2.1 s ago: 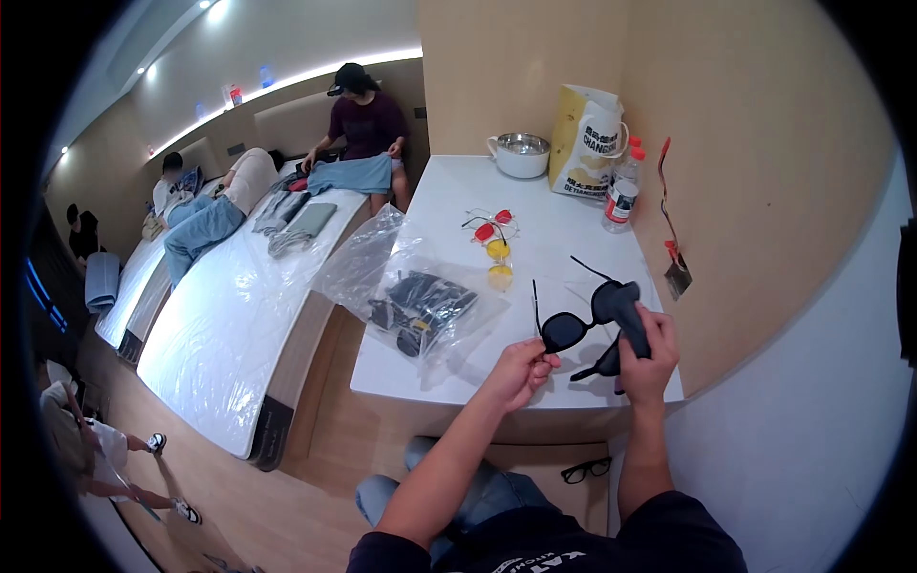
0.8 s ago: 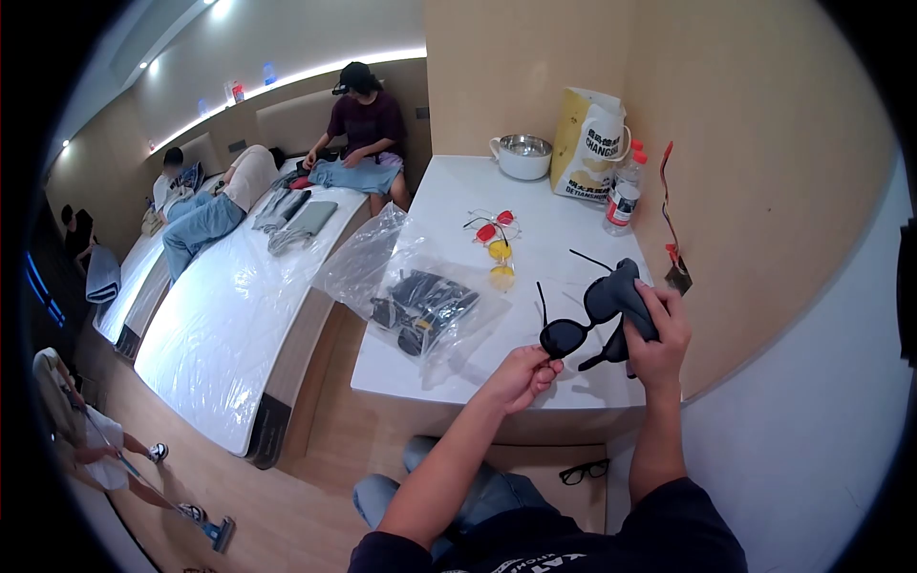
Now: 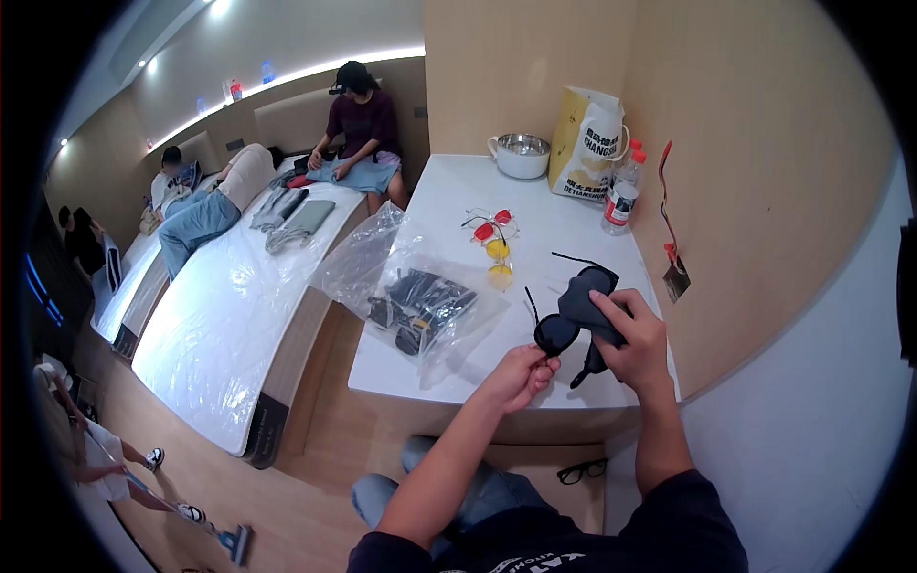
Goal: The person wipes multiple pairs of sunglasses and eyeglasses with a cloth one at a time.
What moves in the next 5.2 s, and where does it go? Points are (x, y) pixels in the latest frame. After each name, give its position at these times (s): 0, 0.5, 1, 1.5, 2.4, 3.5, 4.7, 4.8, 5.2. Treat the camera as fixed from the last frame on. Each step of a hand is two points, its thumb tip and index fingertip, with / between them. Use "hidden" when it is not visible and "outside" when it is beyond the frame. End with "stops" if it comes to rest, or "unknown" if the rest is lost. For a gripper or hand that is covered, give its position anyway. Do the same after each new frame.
dark gray and purple cleaning cloth: (598, 324) (621, 306) (609, 317) (589, 323) (597, 327) (580, 335) (585, 340) (559, 361) (572, 349)
right hand: (606, 328)/(599, 290) (618, 310)/(620, 273) (611, 319)/(611, 281) (600, 326)/(594, 291) (601, 330)/(595, 294) (576, 351)/(574, 311) (579, 350)/(581, 313) (566, 366)/(560, 331) (581, 355)/(578, 320)

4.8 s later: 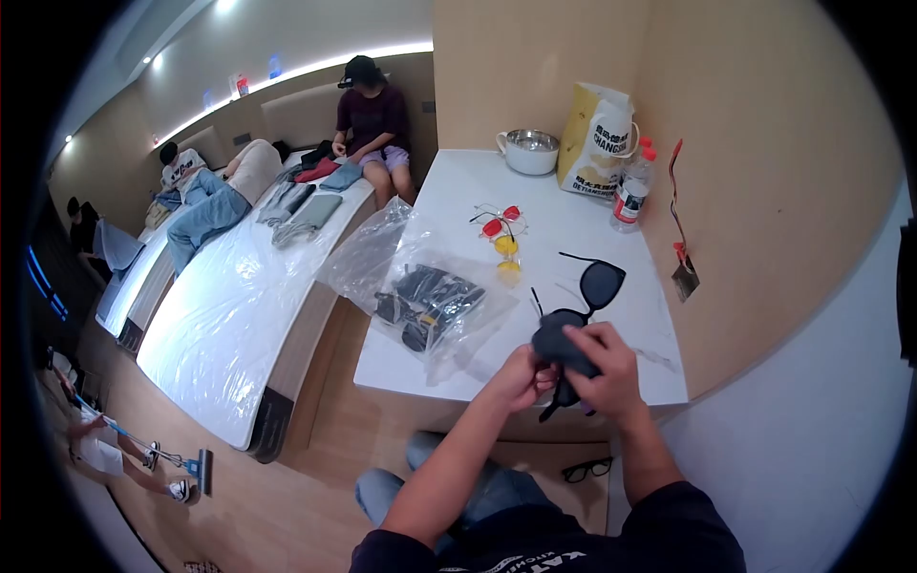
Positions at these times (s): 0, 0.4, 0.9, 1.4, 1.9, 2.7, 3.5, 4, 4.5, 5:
black sunglasses: (586, 308) (585, 305) (586, 308) (582, 305) (584, 306) (581, 302) (594, 316) (586, 340) stops
dark gray and purple cleaning cloth: (567, 360) (580, 347) (580, 347) (601, 335) (577, 345) (582, 343) (611, 348) (614, 353) (612, 344) (616, 342)
right hand: (574, 365)/(568, 329) (590, 353)/(587, 318) (586, 357)/(583, 321) (598, 341)/(604, 304) (585, 355)/(580, 319) (588, 351)/(584, 317) (610, 351)/(621, 321) (620, 355)/(625, 328) (613, 347)/(621, 322) (612, 349)/(620, 325)

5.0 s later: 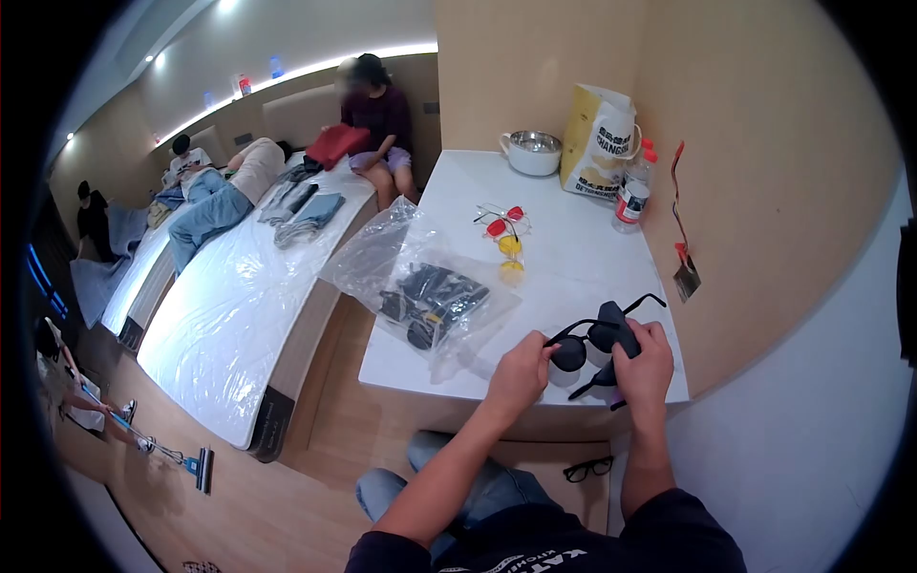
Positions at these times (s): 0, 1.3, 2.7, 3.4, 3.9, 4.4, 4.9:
black sunglasses: (586, 340) (582, 339) (563, 321) (551, 311) (546, 319) (535, 324) (517, 312)
dark gray and purple cleaning cloth: (619, 341) (575, 368) (641, 349) stops
left hand: (553, 347)/(544, 347) (550, 345)/(541, 348) (516, 327)/(518, 325) (516, 326)/(511, 312) (519, 325)/(505, 315) (512, 321)/(494, 311) (486, 372)/(463, 361)
right hand: (616, 348)/(624, 324) (573, 365)/(577, 338) (596, 281)/(580, 296) (574, 298)/(576, 279) (577, 299)/(573, 291) (570, 314)/(566, 304) (550, 307)/(548, 315)

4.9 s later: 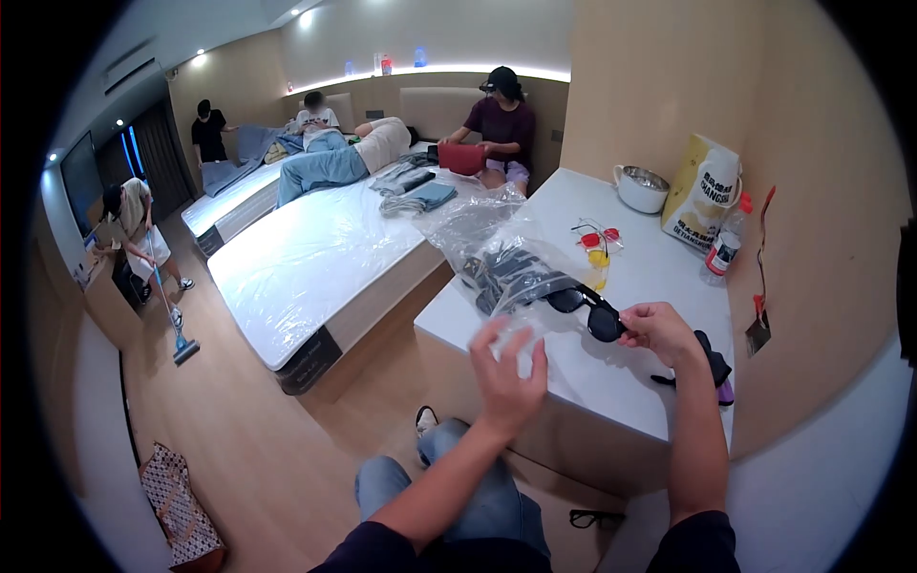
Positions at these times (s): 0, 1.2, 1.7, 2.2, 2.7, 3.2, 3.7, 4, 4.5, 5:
black sunglasses: (587, 309) hidden (545, 295) stops
yellow-lens sunglasses: (598, 258) (598, 258) (600, 260) (642, 310) (623, 358) (602, 361) (588, 351) (578, 349) (600, 333) (610, 352)
clear plastic bag of glasses: (504, 266) (524, 264) stops
left hand: (539, 346)/(522, 321) (509, 290)/(498, 257) (507, 295)/(496, 267) (516, 305)/(489, 265) (590, 340)/(589, 337) (569, 341)/(567, 340) (552, 313)/(553, 320) (550, 304)/(549, 311) (555, 308)/(556, 308) (573, 329)/(573, 327)
right hand: (621, 313)/(617, 322) (544, 306)/(542, 284) (602, 265)/(612, 269) (652, 314)/(658, 312) (649, 356)/(651, 352) (633, 340)/(631, 345) (628, 348)/(626, 337) (617, 357)/(621, 349) (649, 325)/(650, 327) (671, 351)/(672, 349)

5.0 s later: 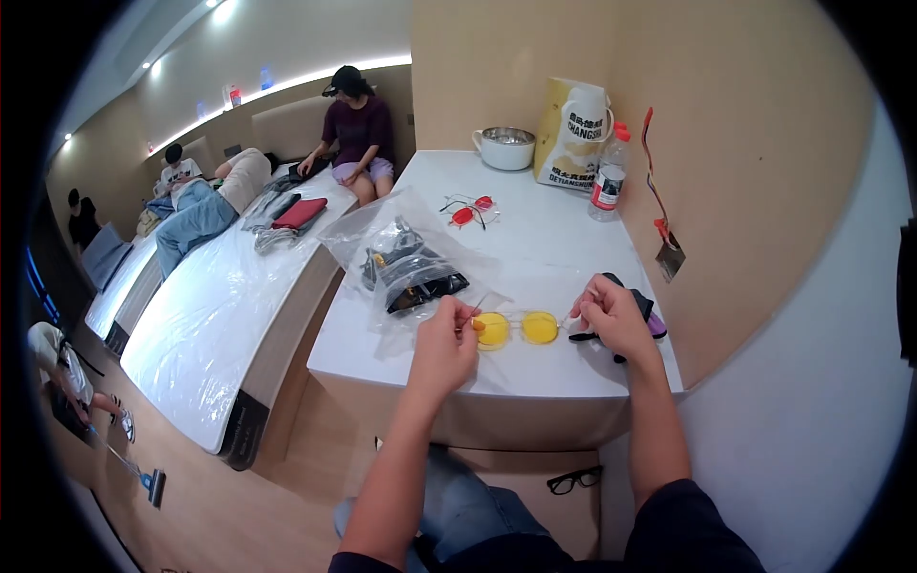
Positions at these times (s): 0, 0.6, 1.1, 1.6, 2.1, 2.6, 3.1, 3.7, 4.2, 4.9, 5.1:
dark gray and purple cleaning cloth: (635, 311) (635, 311) (635, 311) (635, 311) (635, 311) (635, 311) (608, 335) (554, 340) stops
yellow-lens sunglasses: (516, 328) (504, 347) (514, 336) (516, 326) (517, 321) (513, 327) stops
right hand: (581, 306)/(582, 304) (564, 361)/(548, 340) (549, 335)/(552, 329) (570, 300)/(572, 300) (568, 304)/(572, 302) (574, 313)/(569, 288) (608, 326)/(615, 311) (558, 333)/(558, 316) (550, 332)/(547, 314) (550, 337)/(553, 316) (548, 342)/(550, 320)

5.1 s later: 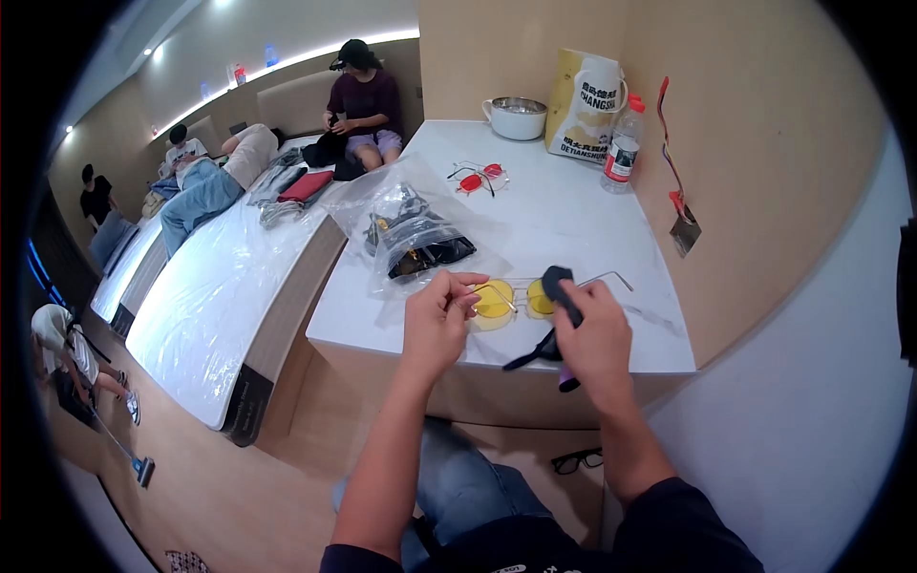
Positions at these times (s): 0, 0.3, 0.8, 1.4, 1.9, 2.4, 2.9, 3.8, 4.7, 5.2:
dark gray and purple cleaning cloth: (562, 311) (562, 311) (563, 313) (559, 320) (565, 319) (569, 311) (571, 306) (503, 314) (505, 318) (504, 311)
right hand: (559, 311)/(561, 288) (564, 307)/(568, 284) (561, 310)/(565, 288) (557, 315)/(560, 293) (564, 313)/(567, 292) (568, 305)/(572, 284) (569, 299)/(578, 273) (503, 318)/(501, 286) (506, 322)/(501, 293) (504, 314)/(502, 288)

